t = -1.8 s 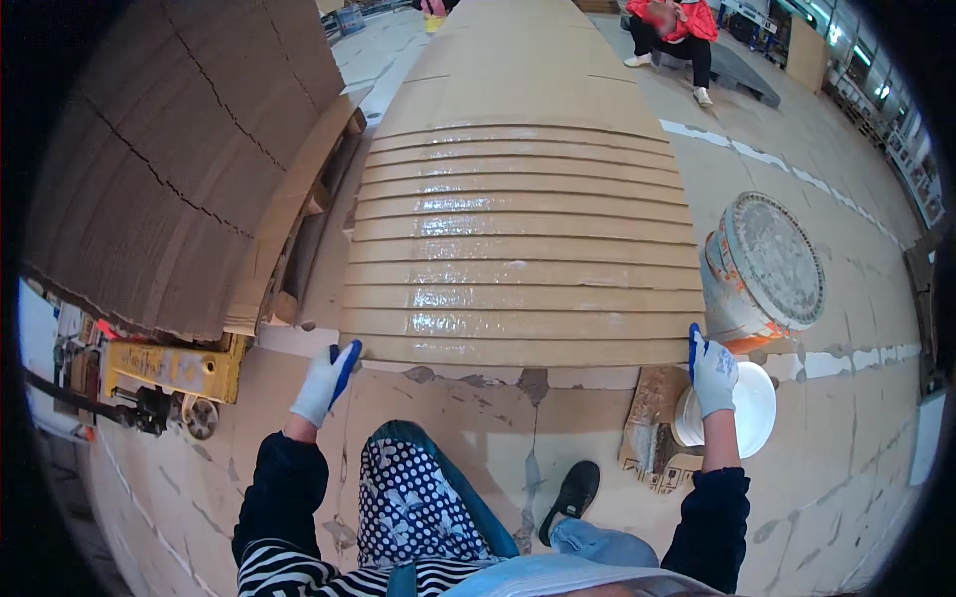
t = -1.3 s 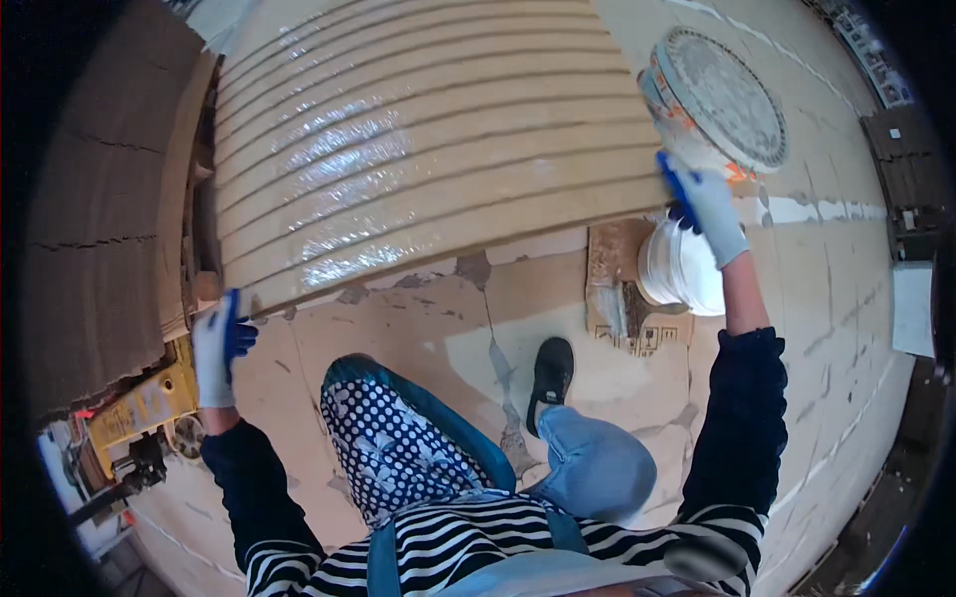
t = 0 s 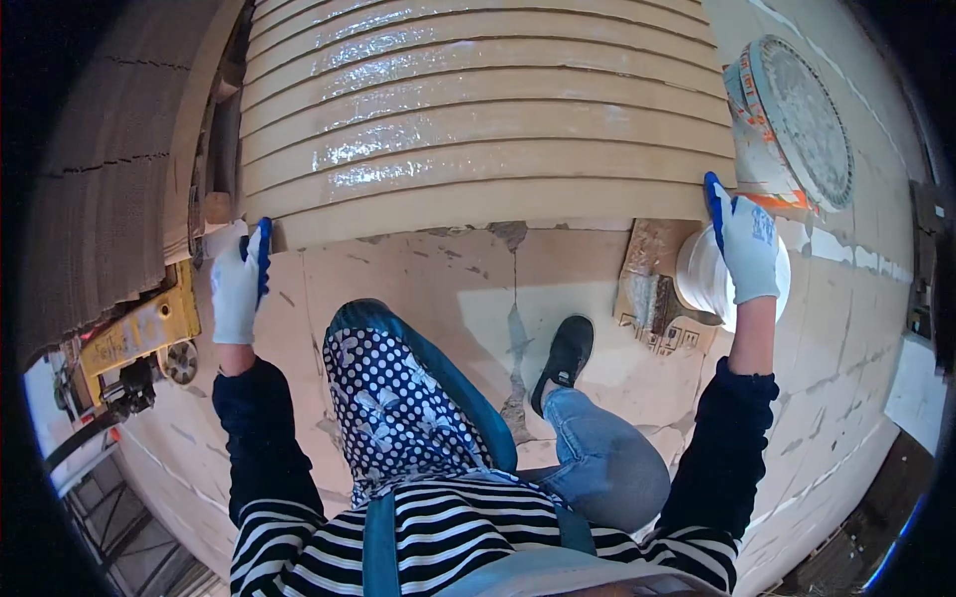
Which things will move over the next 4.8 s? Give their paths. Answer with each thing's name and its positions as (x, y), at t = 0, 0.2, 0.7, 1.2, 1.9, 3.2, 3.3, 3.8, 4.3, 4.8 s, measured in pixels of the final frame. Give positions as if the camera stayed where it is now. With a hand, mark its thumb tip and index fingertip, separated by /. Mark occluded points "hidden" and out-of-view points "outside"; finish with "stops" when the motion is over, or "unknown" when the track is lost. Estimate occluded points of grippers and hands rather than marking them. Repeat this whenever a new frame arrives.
fanned stack of flat cardboard sheets: (485, 97) (489, 101) (486, 87) (478, 90) (469, 82) (503, 89) (506, 85) (498, 81) (490, 71) (471, 54)
left hand: (257, 230)/(262, 240) (219, 226)/(233, 233) (241, 193)/(244, 196) (247, 185)/(251, 192) (267, 212)/(268, 232) (251, 207)/(260, 212) (257, 208)/(264, 215) (234, 203)/(237, 191) (242, 179)/(238, 183) (262, 122)/(261, 147)
right hand: (723, 212)/(717, 176) (746, 206)/(745, 169) (730, 153)/(725, 160) (731, 143)/(730, 149) (719, 183)/(728, 184) (720, 190)/(730, 180) (712, 198)/(723, 173) (741, 165)/(725, 162) (730, 147)/(721, 160) (707, 89)/(707, 112)

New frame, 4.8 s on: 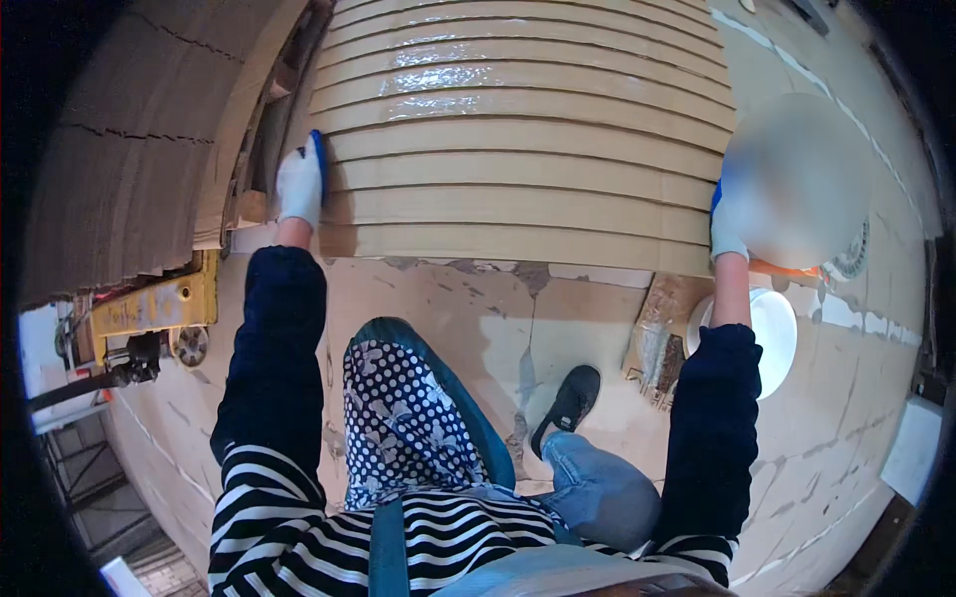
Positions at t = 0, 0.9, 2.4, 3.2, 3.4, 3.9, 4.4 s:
fanned stack of flat cardboard sheets: (523, 104) (513, 131) (539, 150) (526, 135) (524, 129) (515, 127) (529, 126)
left hand: (318, 133)/(312, 157) (312, 225)/(302, 241) (304, 226)/(296, 224) (298, 189)/(298, 196) (304, 186)/(306, 189) (306, 188)/(310, 191) (308, 151)/(320, 152)
right hand: (736, 159)/(734, 180) (733, 259)/(744, 252) (726, 249)/(741, 251) (739, 212)/(737, 222) (748, 216)/(747, 214) (746, 209)/(747, 214) (737, 176)/(734, 186)

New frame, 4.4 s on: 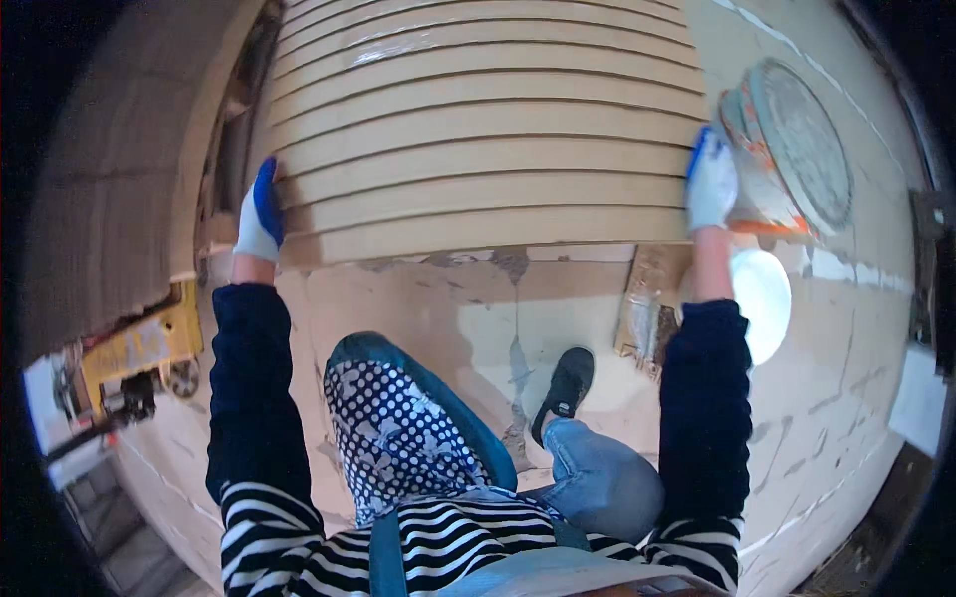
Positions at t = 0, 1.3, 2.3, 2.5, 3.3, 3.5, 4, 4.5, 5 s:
fanned stack of flat cardboard sheets: (485, 104) (496, 109) (485, 117) (479, 116) (487, 17) (479, 17) (483, 6) (494, 4) (487, 7)
left hand: (262, 164)/(275, 163) (265, 222)/(277, 241) (259, 206)/(256, 211) (259, 204)/(255, 208) (284, 241)/(289, 242) (287, 246)/(271, 240) (262, 227)/(269, 224) (270, 204)/(273, 212) (273, 206)/(275, 214)
right hand: (714, 134)/(712, 144) (717, 191)/(719, 203) (719, 176)/(716, 190) (719, 173)/(715, 186) (723, 203)/(719, 215) (699, 203)/(706, 216) (724, 196)/(713, 193) (709, 176)/(704, 189) (712, 175)/(706, 189)

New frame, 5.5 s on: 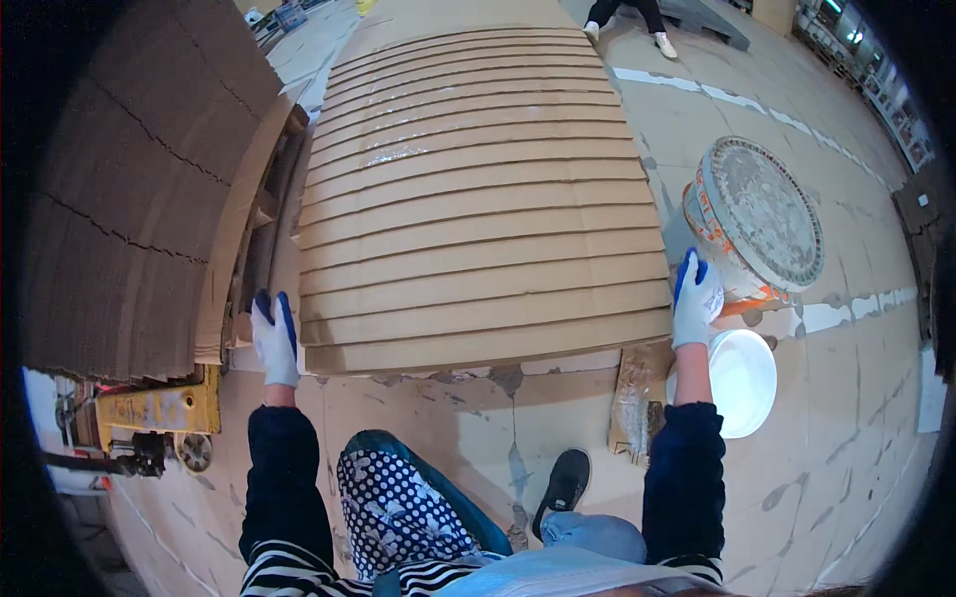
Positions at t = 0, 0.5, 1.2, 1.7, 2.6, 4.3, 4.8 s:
fanned stack of flat cardboard sheets: (475, 157) (475, 227) (482, 235) (476, 229) (475, 246) stops
left hand: (288, 296)/(285, 296) (301, 291)/(295, 297) (303, 299)/(302, 297) (289, 272)/(295, 271) (296, 273)/(294, 277) (297, 317)/(295, 322) (292, 284)/(297, 294)
right hand: (685, 254)/(685, 263) (647, 237)/(663, 246) (663, 244)/(667, 247) (680, 221)/(666, 222) (655, 225)/(658, 226) (667, 269)/(672, 278) (694, 262)/(689, 272)

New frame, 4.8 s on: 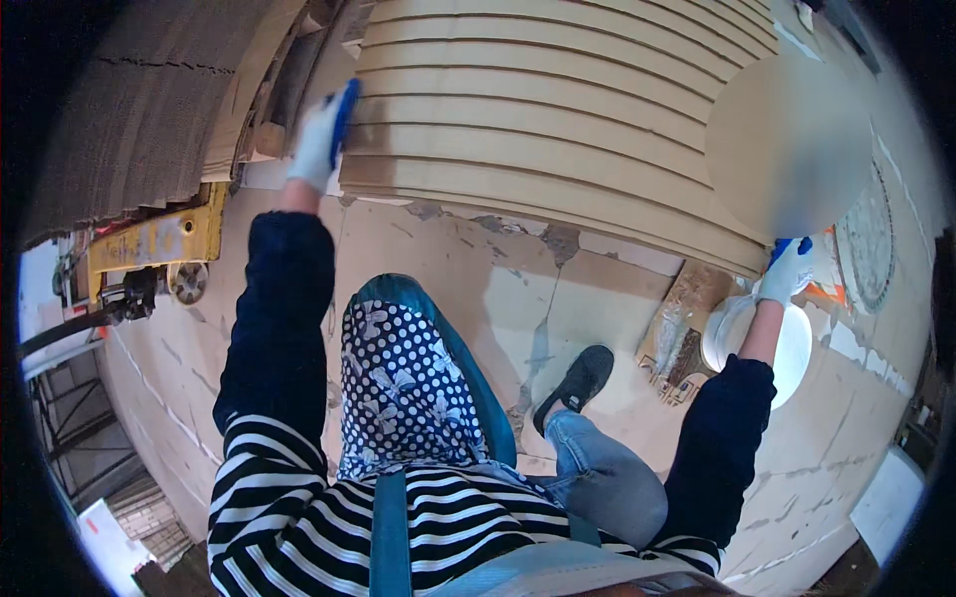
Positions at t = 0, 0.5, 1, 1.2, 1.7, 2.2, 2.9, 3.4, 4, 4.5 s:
fanned stack of flat cardboard sheets: (560, 97) (579, 89) (574, 68) (580, 70) stops
wide wooden-handled glue brush: (692, 358) (692, 358) (692, 358) (692, 358) (692, 358) (671, 354) (768, 347) (790, 391) (790, 386) (820, 361)
left hand: (339, 85)/(342, 99) (354, 93)/(358, 101) (346, 107)/(342, 103) (340, 100)/(346, 95) (368, 52)/(340, 69) (362, 52)/(337, 66) (365, 54)/(341, 68) (369, 55)/(342, 70) (364, 35)/(353, 59) (385, 33)/(367, 52)
right hand: (790, 223)/(777, 228) (772, 201)/(769, 207) (765, 203)/(763, 203) (774, 228)/(775, 222) (671, 384)/(676, 392) (689, 359)/(685, 359) (779, 347)/(775, 349) (786, 411)/(785, 401) (757, 393)/(769, 377) (783, 380)/(798, 365)

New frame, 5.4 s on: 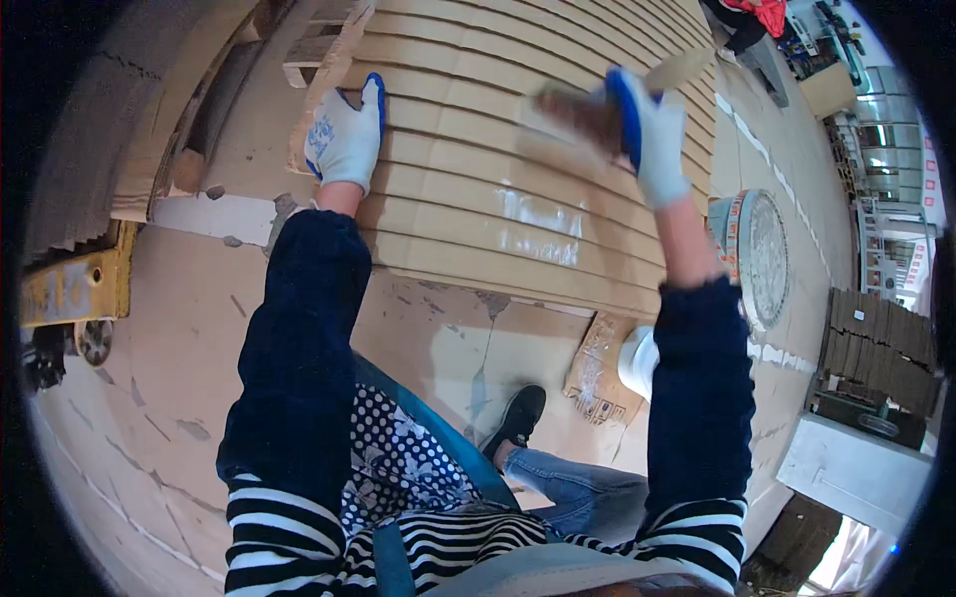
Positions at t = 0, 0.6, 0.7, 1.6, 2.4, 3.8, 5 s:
wide wooden-handled glue brush: (590, 112) (565, 56) outside (515, 61) (471, 222) (637, 127) (621, 162)
right hand: (617, 78)/(618, 102) (579, 26)/(589, 47) outside (528, 28)/(548, 43) (487, 183)/(498, 168) (650, 92)/(652, 108) (634, 165)/(630, 157)

